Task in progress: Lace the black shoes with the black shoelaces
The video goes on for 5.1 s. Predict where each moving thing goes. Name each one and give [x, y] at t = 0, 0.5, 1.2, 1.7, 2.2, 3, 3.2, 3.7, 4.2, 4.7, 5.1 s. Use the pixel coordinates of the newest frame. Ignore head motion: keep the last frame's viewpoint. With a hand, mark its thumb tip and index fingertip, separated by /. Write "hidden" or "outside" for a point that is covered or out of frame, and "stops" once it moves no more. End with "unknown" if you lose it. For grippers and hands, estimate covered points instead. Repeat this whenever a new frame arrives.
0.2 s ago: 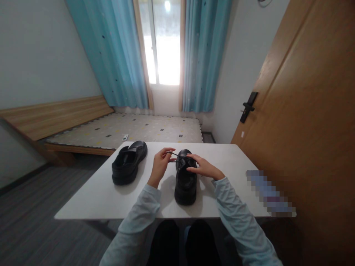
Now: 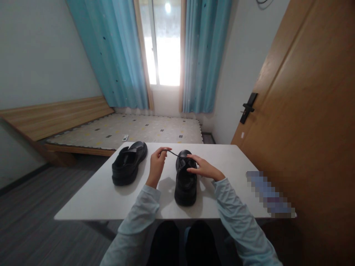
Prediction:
black shoelace: [174, 154] [176, 156] [195, 163] [195, 162] [195, 163] [197, 158] [197, 156] [202, 145] [193, 147] [190, 152] [186, 154]
left hand: [167, 152]/[171, 150] [165, 150]/[170, 155] [182, 159]/[180, 155] [185, 164]/[181, 159] [184, 164]/[181, 159] [184, 164]/[180, 159] [184, 164]/[180, 158] [184, 164]/[180, 159] [179, 158]/[179, 159] [178, 159]/[178, 160] [178, 155]/[178, 157]
right hand: [187, 171]/[185, 156] [189, 161]/[187, 158] [192, 159]/[194, 158] [191, 158]/[193, 160] [191, 157]/[193, 155] [199, 150]/[203, 148] [202, 149]/[205, 147] [212, 144]/[214, 141] [192, 156]/[193, 151] [186, 168]/[188, 157] [186, 169]/[186, 159]

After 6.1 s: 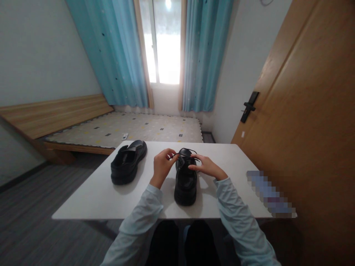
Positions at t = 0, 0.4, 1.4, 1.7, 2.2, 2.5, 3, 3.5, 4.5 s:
black shoelace: [182, 154] [178, 153] [194, 156] [194, 155] [198, 156] [200, 155] [210, 150] [220, 143] [182, 145]
left hand: [178, 155]/[175, 155] [169, 149]/[168, 150] [186, 165]/[185, 153] [185, 165]/[185, 154] [185, 165]/[185, 153] [185, 165]/[185, 153] [185, 166]/[186, 153] [184, 166]/[186, 153] [184, 158]/[189, 160]
right hand: [188, 167]/[188, 157] [189, 167]/[189, 157] [194, 158]/[191, 158] [195, 158]/[193, 158] [198, 152]/[202, 153] [202, 149]/[204, 151] [219, 142]/[220, 144] [239, 125]/[241, 127] [188, 135]/[183, 136]

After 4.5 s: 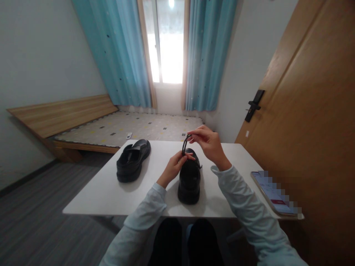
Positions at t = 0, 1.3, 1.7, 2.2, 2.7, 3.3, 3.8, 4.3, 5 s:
black shoelace: [185, 144] [200, 149] [200, 150] [196, 157] [158, 138] [154, 153] [153, 157] [152, 164] [152, 164]
left hand: [188, 156]/[192, 158] [189, 156]/[192, 155] [191, 155]/[193, 153] [191, 157]/[196, 154] [159, 136]/[158, 137] [151, 160]/[153, 162] [166, 156]/[169, 156] [191, 178]/[194, 180] unknown
right hand: [192, 134]/[186, 134] [202, 147]/[202, 147] [201, 146]/[201, 146] [186, 148]/[186, 149] [189, 154]/[189, 150] [192, 160]/[190, 157] [192, 162]/[190, 159] [195, 164]/[194, 162] [197, 162]/[198, 162]

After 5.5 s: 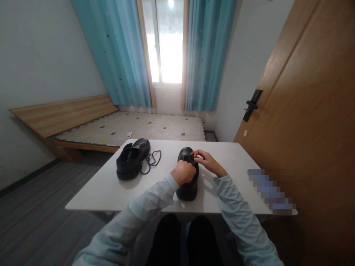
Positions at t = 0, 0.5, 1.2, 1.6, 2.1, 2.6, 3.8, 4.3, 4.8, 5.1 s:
black leather shoe: [187, 174] [188, 174] [188, 174] [187, 176] [187, 175] [187, 176] [186, 174] [186, 174] [187, 171] [183, 167]
gray insole: hidden hidden hidden hidden hidden [177, 139] [155, 155] [152, 161] stops
right hand: [194, 159]/[196, 160] [194, 159]/[196, 159] [194, 158]/[196, 159] [194, 158]/[194, 158] [193, 158]/[194, 159] [194, 159]/[196, 160] [193, 159]/[195, 160] [193, 159]/[192, 159] [193, 159]/[192, 158] [196, 153]/[195, 152]

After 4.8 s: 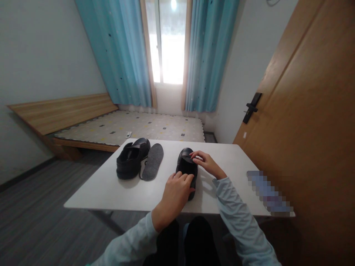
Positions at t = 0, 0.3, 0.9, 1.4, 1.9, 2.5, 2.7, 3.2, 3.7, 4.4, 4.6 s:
black leather shoe: [186, 171] [183, 167] [159, 159] [156, 160] [155, 160] [155, 160] [155, 160] [156, 159] [156, 159] [186, 162] [191, 166]
left hand: [191, 189]/[193, 180] [185, 180]/[190, 172] [160, 169]/[162, 164] [156, 169]/[158, 162] [175, 175]/[179, 168] [175, 168]/[177, 160] [163, 165]/[162, 154] [156, 170]/[158, 161] [157, 167]/[161, 159] [190, 177]/[194, 170] [195, 182]/[200, 173]
right hand: [193, 160]/[192, 159] [196, 154]/[195, 153] [197, 155]/[198, 159] [195, 158]/[196, 161] [195, 160]/[195, 163] [194, 163]/[193, 166] [193, 162]/[193, 165] [193, 163]/[193, 166] [193, 162]/[193, 166] [199, 154]/[198, 155] [200, 152]/[199, 153]

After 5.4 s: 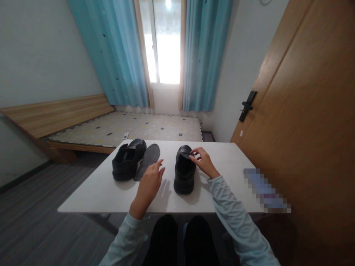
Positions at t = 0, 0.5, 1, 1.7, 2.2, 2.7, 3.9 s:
black leather shoe: [185, 170] [185, 169] [185, 169] [185, 169] [186, 172] [182, 163] [182, 169]
gray insole: [148, 160] [149, 160] [151, 159] [153, 142] [180, 167] [187, 182] [190, 192]
left hand: [164, 169]/[164, 161] [148, 175]/[152, 168] [145, 174]/[152, 168] [147, 149]/[147, 143] [177, 192]/[186, 182] [187, 209]/[199, 193] [185, 154]/[187, 153]

